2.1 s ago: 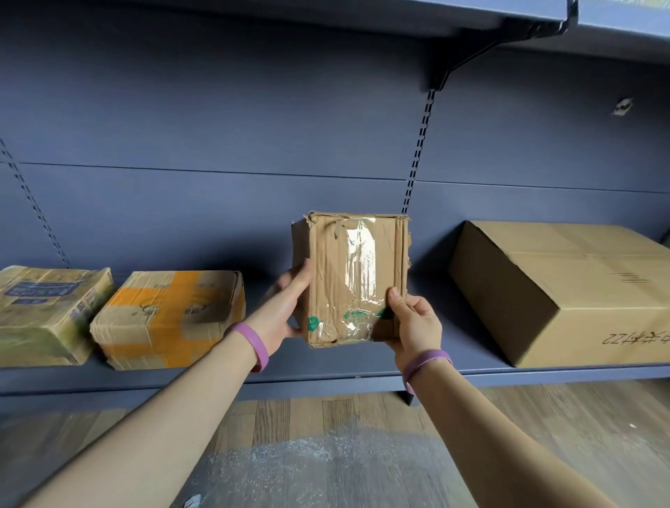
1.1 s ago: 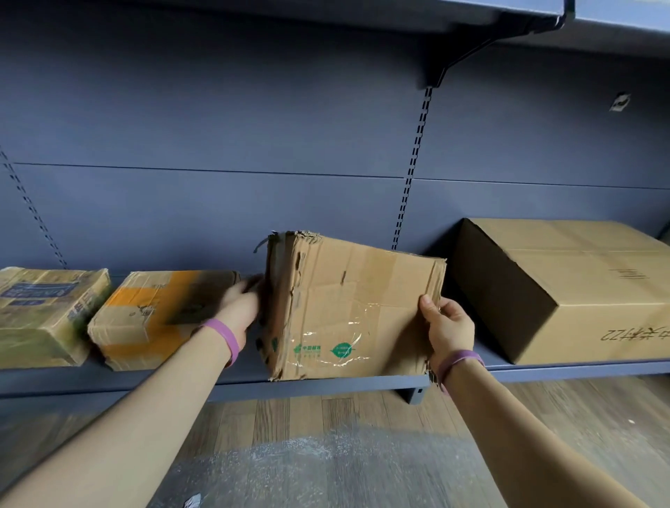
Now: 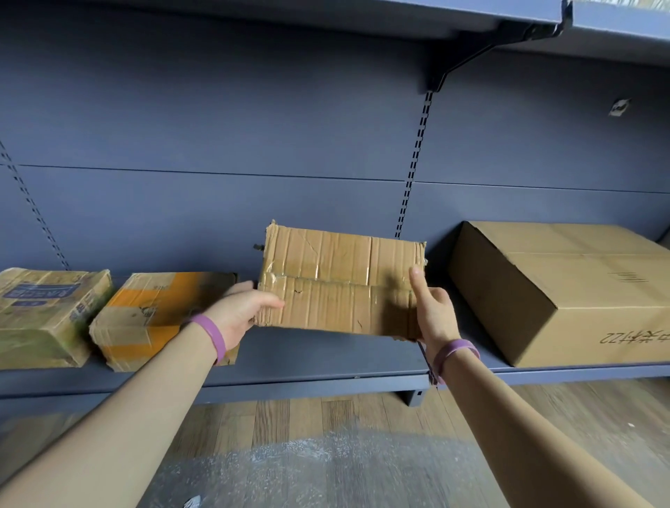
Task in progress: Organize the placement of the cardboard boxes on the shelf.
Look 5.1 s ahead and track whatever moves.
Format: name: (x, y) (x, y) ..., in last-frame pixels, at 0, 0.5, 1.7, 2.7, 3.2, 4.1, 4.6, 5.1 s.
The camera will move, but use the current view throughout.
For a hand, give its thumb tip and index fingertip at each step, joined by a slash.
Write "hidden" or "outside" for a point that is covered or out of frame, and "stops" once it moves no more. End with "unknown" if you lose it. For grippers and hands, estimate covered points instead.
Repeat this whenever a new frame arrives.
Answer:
small worn cardboard box with green logo: (343, 283) (346, 312) (342, 311) (337, 293) (337, 296) (320, 304) (333, 299) (331, 297)
left hand: (283, 311)/(279, 296) (263, 248)/(277, 278) (273, 314)/(279, 301) (263, 298)/(283, 287) (264, 312)/(278, 297) (262, 308)/(263, 293) (262, 259)/(277, 276) (255, 278)/(274, 283)
right hand: (411, 261)/(405, 291) (396, 302)/(402, 302) (387, 303)/(397, 306) (411, 275)/(397, 280) (397, 295)/(392, 292) (375, 298)/(376, 299) (380, 318)/(398, 301) (372, 330)/(379, 316)

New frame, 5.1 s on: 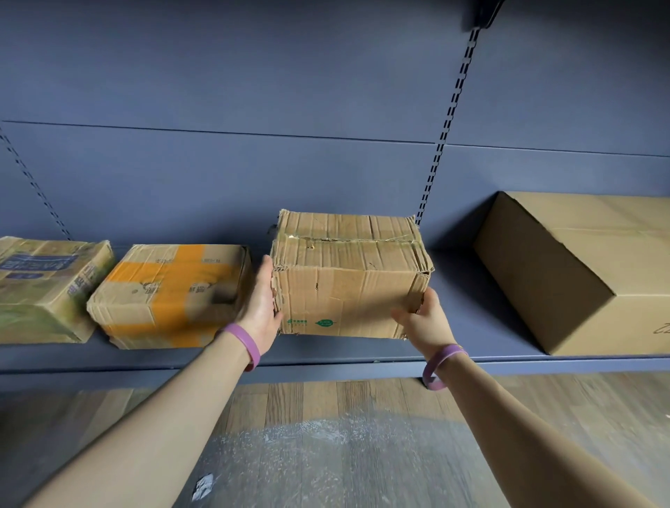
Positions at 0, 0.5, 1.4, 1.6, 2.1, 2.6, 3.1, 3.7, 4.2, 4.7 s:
small worn cardboard box with green logo: (349, 273) (352, 279) (473, 289) stops
large cardboard box with Chinese lettering: (591, 268) (591, 268) (591, 268) (591, 268) (591, 268) (591, 268) (591, 268) (588, 268) (604, 277) (607, 288)
left hand: (267, 253)/(287, 259) (279, 244)/(277, 259) (503, 241)/(506, 250) (609, 258)/(586, 250) outside outside outside outside outside outside
right hand: (397, 314)/(406, 298) (410, 291)/(438, 277) (533, 291)/(536, 242) (620, 309)/(614, 264) outside outside outside outside outside outside

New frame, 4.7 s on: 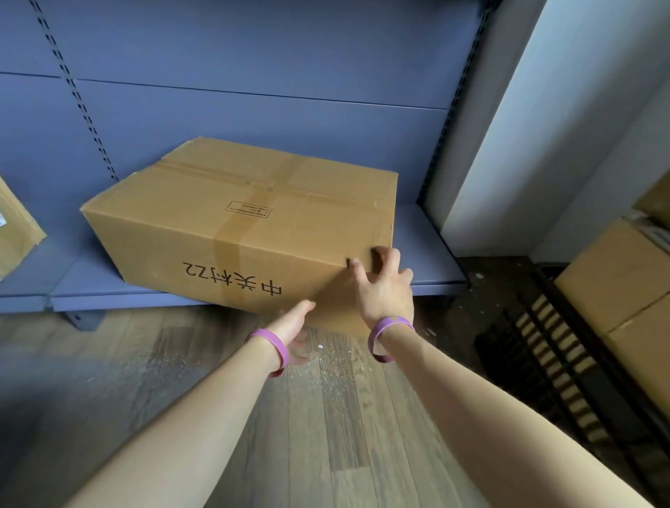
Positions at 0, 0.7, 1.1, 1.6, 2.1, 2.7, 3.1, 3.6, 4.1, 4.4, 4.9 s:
large cardboard box with Chinese lettering: (256, 228) (236, 236) (227, 235) (220, 236) (230, 249) (240, 247) (245, 248) (234, 246) (217, 250) (177, 263) (164, 254)
left hand: (316, 303)/(303, 315) (265, 304)/(296, 330) (210, 288)/(263, 322) (167, 291)/(234, 321) (102, 284)/(186, 322) (74, 295)/(132, 331) (64, 312)/(120, 340) outside/(71, 313) (107, 304)/(163, 312) (164, 315)/(203, 316) (76, 301)/(120, 311)
right hand: (353, 254)/(372, 249) (325, 275)/(318, 263) (275, 233)/(263, 237) (214, 215)/(228, 249) (113, 222)/(117, 256) (291, 189)/(346, 155) (319, 239)/(372, 176) (316, 243)/(365, 200) (289, 237)/(359, 197) (227, 257)/(300, 212) (178, 267)/(202, 215)

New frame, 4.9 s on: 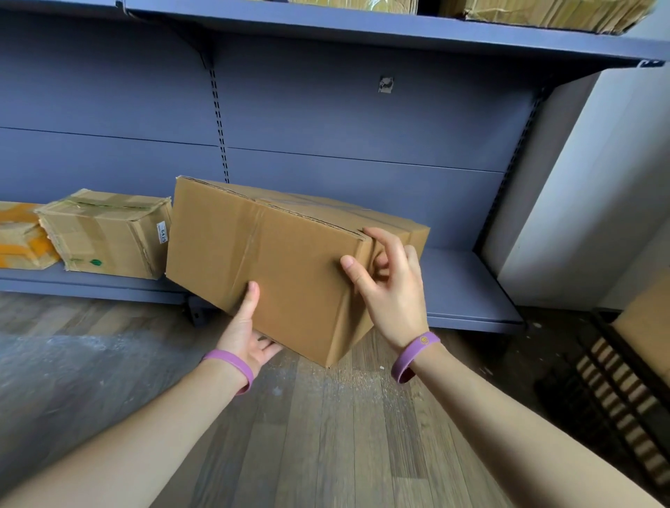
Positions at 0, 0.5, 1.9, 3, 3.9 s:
large cardboard box with Chinese lettering: (293, 264) (297, 262) (327, 260) (326, 255) (343, 273)
left hand: (259, 281)/(268, 297) (288, 290)/(316, 309) (249, 317)/(233, 294) (218, 314)/(210, 296) (250, 280)/(259, 295)
right hand: (343, 259)/(359, 231) (339, 263)/(351, 230) (377, 256)/(403, 231) (420, 280)/(438, 260) (454, 282)/(468, 267)

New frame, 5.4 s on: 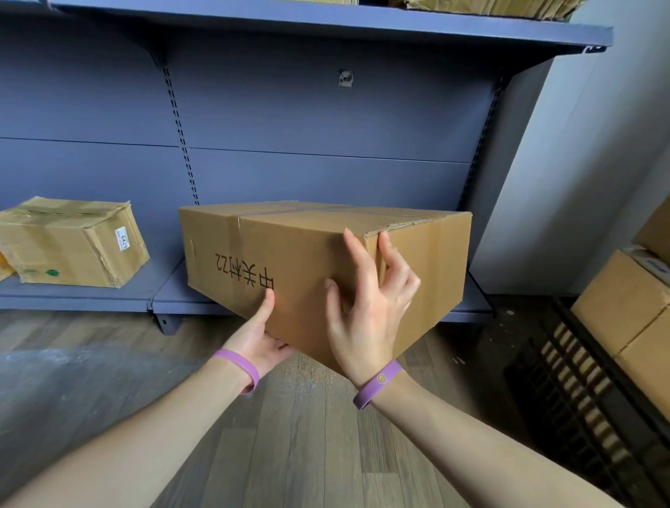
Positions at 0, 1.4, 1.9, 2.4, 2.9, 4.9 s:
large cardboard box with Chinese lettering: (325, 272) (313, 280) (317, 289) (317, 285) (320, 302) (295, 276)
left hand: (276, 290)/(290, 303) (242, 303)/(270, 326) (202, 287)/(183, 308) (187, 272)/(174, 297) (208, 291)/(192, 315) (128, 210)/(121, 233)
right hand: (332, 281)/(348, 232) (398, 290)/(434, 257) (421, 327)/(448, 297) (445, 302)/(454, 308) (431, 311)/(446, 302) (430, 261)/(439, 247)

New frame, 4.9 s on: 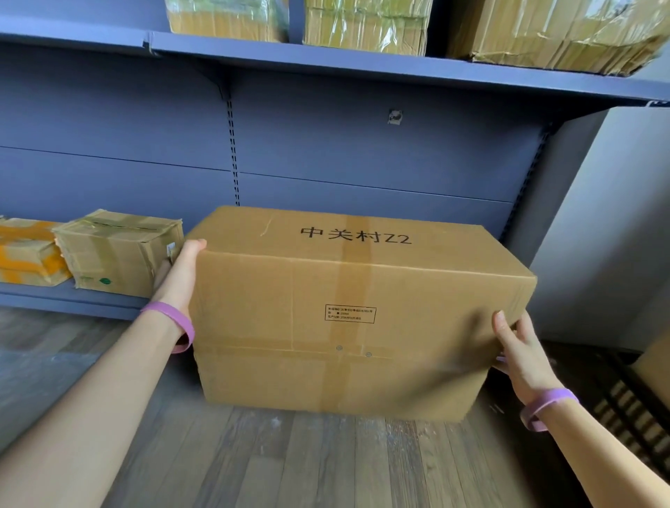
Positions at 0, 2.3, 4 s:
large cardboard box with Chinese lettering: (351, 309) (372, 290) (365, 246)
left hand: (201, 234)/(185, 252) (199, 234)/(210, 256) (189, 304)/(193, 252)
right hand: (498, 308)/(496, 291) (517, 351)/(546, 326) (518, 372)/(525, 296)

